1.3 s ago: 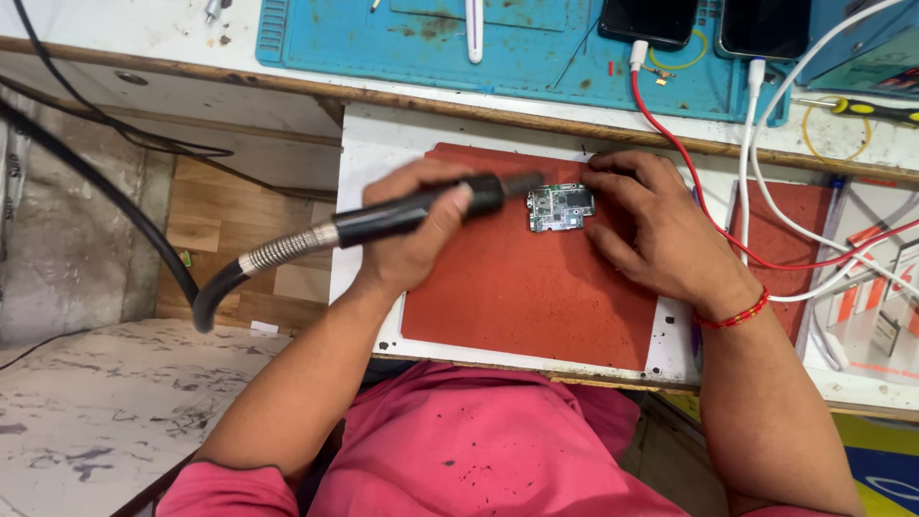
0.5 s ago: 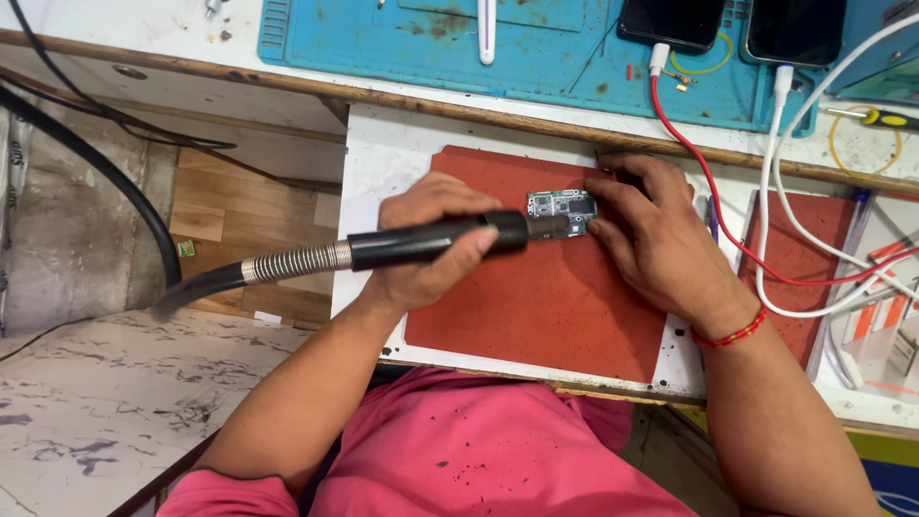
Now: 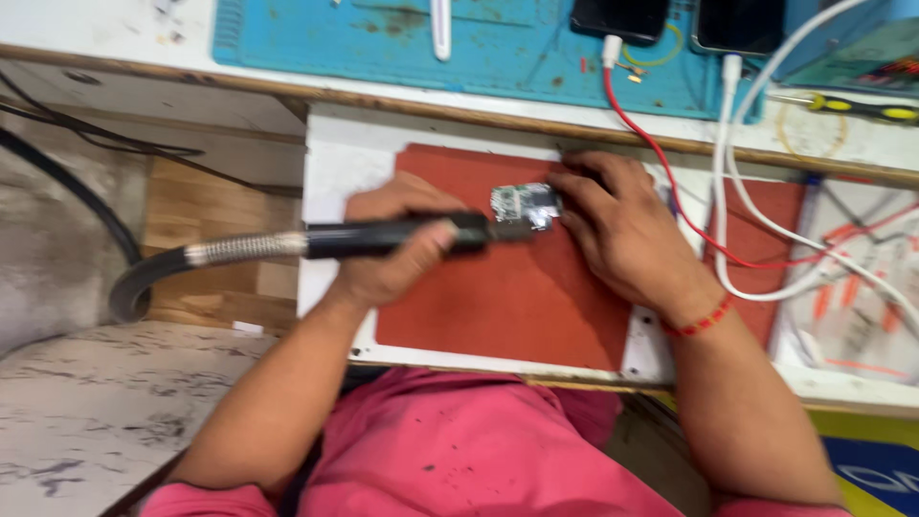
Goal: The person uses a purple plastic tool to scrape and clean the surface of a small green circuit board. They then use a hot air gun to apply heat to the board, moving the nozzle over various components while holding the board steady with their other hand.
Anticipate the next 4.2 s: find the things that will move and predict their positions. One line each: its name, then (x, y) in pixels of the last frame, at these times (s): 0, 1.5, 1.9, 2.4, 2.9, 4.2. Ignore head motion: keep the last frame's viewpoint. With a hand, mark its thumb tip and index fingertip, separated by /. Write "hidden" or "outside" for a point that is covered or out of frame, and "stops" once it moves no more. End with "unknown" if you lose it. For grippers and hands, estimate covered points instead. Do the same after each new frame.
black hot air gun: (399, 237) (397, 233) (377, 213) (384, 211) (382, 208) (393, 215)
left hand: (451, 231)/(454, 212) (447, 226)/(446, 205) (416, 197)/(424, 178) (428, 194)/(427, 176) (420, 188)/(426, 174) (433, 198)/(432, 182)

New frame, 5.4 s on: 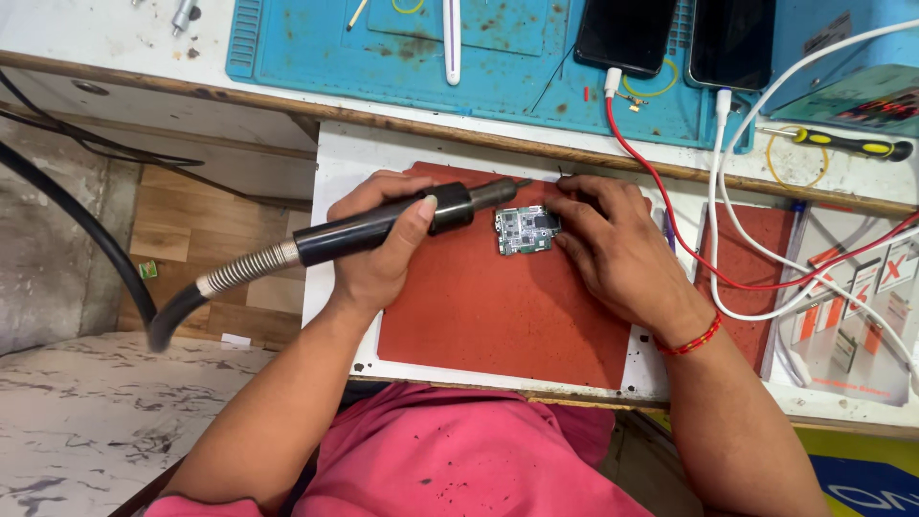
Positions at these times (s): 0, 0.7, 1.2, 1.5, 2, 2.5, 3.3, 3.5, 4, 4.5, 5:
black hot air gun: (391, 224) (388, 234) (393, 240) (383, 238) (399, 256) (398, 257) (395, 245) (398, 250) (401, 259) (406, 260) (401, 251)
left hand: (426, 204)/(430, 191) (424, 215)/(432, 203) (437, 228)/(435, 212) (423, 223)/(431, 210) (443, 253)/(446, 233) (445, 246)/(445, 228) (436, 228)/(440, 218) (444, 239)/(446, 225) (449, 254)/(450, 234) (453, 252)/(453, 235) (446, 238)/(446, 221)
right hand: (558, 243)/(549, 199) (555, 245)/(550, 199) (585, 227)/(588, 213) (649, 213)/(683, 251) (590, 231)/(616, 241) (557, 255)/(558, 214) (558, 245)/(552, 210) (563, 239)/(557, 203) (560, 248)/(558, 212) stops

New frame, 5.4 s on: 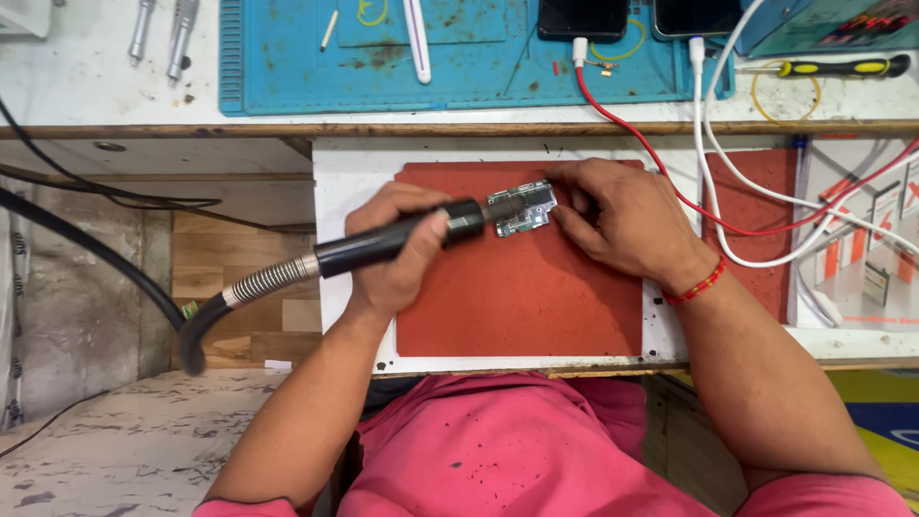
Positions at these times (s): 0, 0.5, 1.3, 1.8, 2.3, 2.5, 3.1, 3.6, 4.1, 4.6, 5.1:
black hot air gun: (405, 238) (397, 232) (394, 234) (394, 232) (387, 229) (407, 242) (387, 221) (380, 221) (400, 233) (390, 229) (398, 240)
left hand: (440, 218)/(440, 204) (431, 209)/(429, 193) (430, 212)/(433, 198) (429, 211)/(431, 198) (421, 203)/(425, 192) (445, 228)/(447, 213) (422, 197)/(424, 184) (417, 196)/(419, 185) (439, 212)/(435, 200) (426, 208)/(426, 197) (438, 222)/(439, 208)
right hand: (562, 215)/(553, 181) (569, 273)/(548, 241) (572, 210)/(612, 171) (611, 214)/(619, 210) (569, 221)/(554, 168) (559, 218)/(549, 168) (553, 218)/(545, 178) (551, 216)/(547, 177) (552, 214)/(549, 178) (553, 214)/(544, 172) (557, 211)/(551, 177)

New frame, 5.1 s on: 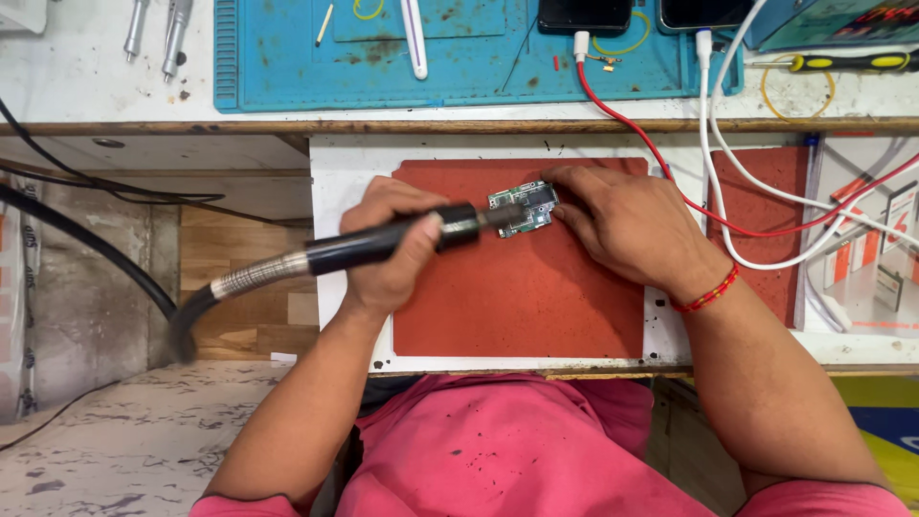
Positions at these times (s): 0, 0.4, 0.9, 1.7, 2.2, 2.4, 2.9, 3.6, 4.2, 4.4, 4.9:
black hot air gun: (395, 241) (385, 231) (380, 230) (395, 234) (402, 241) (388, 227) (397, 235) (390, 224) (391, 237) (396, 239) (410, 248)
left hand: (435, 223)/(436, 209) (419, 207)/(422, 195) (412, 200)/(412, 190) (436, 219)/(435, 204) (445, 230)/(445, 211) (427, 206)/(427, 191) (436, 217)/(437, 205) (424, 199)/(427, 191) (430, 215)/(429, 201) (438, 221)/(436, 205) (456, 236)/(451, 216)

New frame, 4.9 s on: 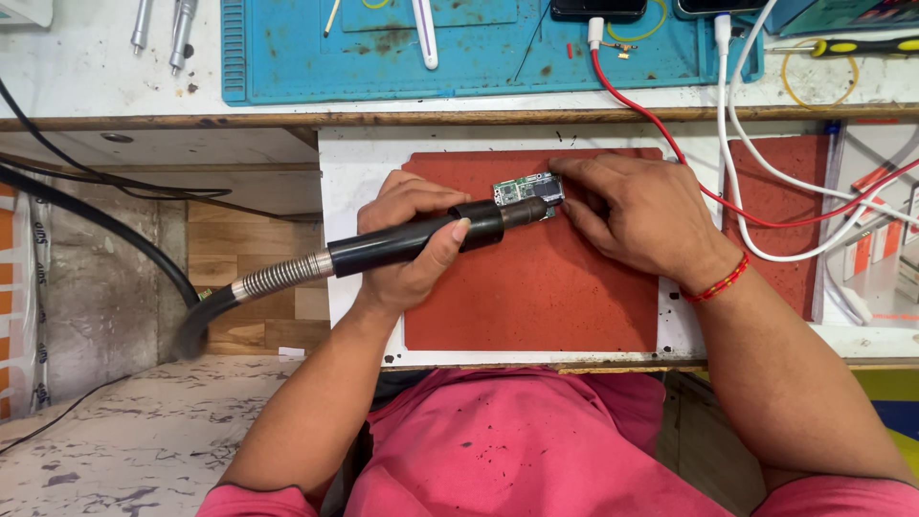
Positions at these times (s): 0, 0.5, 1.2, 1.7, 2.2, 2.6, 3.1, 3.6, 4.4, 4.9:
black hot air gun: (419, 240) (408, 232) (409, 232) (406, 227) (411, 230) (394, 214) (391, 216) (394, 218) (404, 234) (418, 239)
small green circuit board: (528, 195) (526, 189) (537, 184) (532, 208) (531, 198) (539, 188) (549, 192) (550, 193) (549, 190) (528, 195)
left hand: (466, 227)/(461, 207) (451, 217)/(452, 201) (449, 215)/(446, 198) (448, 206)/(447, 192) (451, 208)/(447, 194) (426, 188)/(429, 178) (424, 190)/(426, 181) (429, 192)/(429, 182) (448, 218)/(447, 201) (464, 229)/(461, 207)

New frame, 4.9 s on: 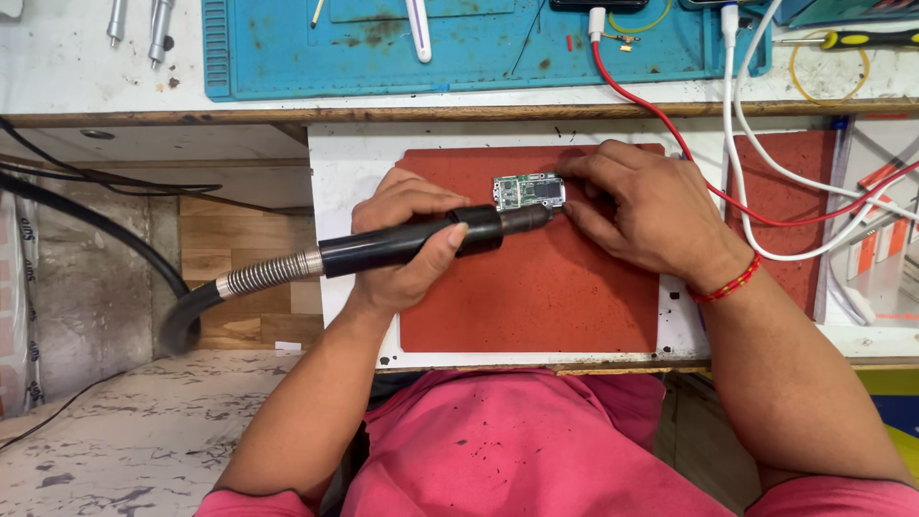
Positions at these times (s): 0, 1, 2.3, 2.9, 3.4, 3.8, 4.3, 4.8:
black hot air gun: (415, 243) (407, 237) (408, 221) (400, 210) (397, 210) (424, 233) (409, 225) (398, 214)
left hand: (463, 232)/(460, 209) (450, 219)/(446, 200) (447, 203)/(441, 186) (436, 187)/(431, 173) (431, 182)/(426, 165) (471, 222)/(464, 200) (450, 204)/(443, 189) (434, 190)/(429, 176)
right hand: (571, 204)/(565, 170) (572, 195)/(565, 160) (576, 192)/(571, 158) (575, 192)/(567, 157) stops

